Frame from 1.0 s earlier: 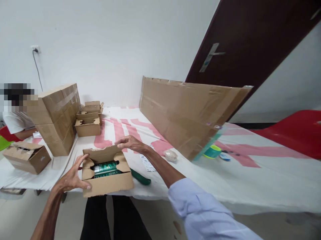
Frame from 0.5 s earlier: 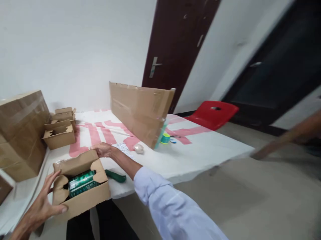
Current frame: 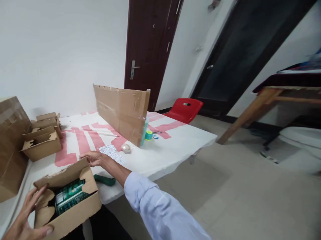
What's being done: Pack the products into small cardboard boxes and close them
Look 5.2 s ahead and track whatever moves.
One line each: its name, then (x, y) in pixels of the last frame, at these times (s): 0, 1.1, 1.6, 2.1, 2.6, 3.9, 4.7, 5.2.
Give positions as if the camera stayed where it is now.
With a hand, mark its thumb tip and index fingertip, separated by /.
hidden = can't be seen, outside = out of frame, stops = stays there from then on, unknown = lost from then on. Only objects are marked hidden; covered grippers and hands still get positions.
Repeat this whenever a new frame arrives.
green can: (70, 196) (70, 196) (70, 196) (70, 203) (69, 205) (55, 177) (44, 194) (36, 170)
small open cardboard box: (69, 202) (69, 202) (71, 208) (70, 212) (70, 213) (60, 228) stops
left hand: (47, 220)/(45, 187) (51, 216)/(46, 187) (56, 235)/(46, 191) outside/(46, 193) outside/(41, 195) (62, 207)/(38, 172) (8, 207)/(9, 167) (36, 190)/(22, 168)
right hand: (74, 156)/(80, 158) (126, 151)/(125, 152) (113, 152)/(110, 152) (79, 203)/(72, 199) (76, 212)/(65, 203) (60, 166)/(56, 164) (62, 185)/(59, 164) (50, 172)/(46, 161)

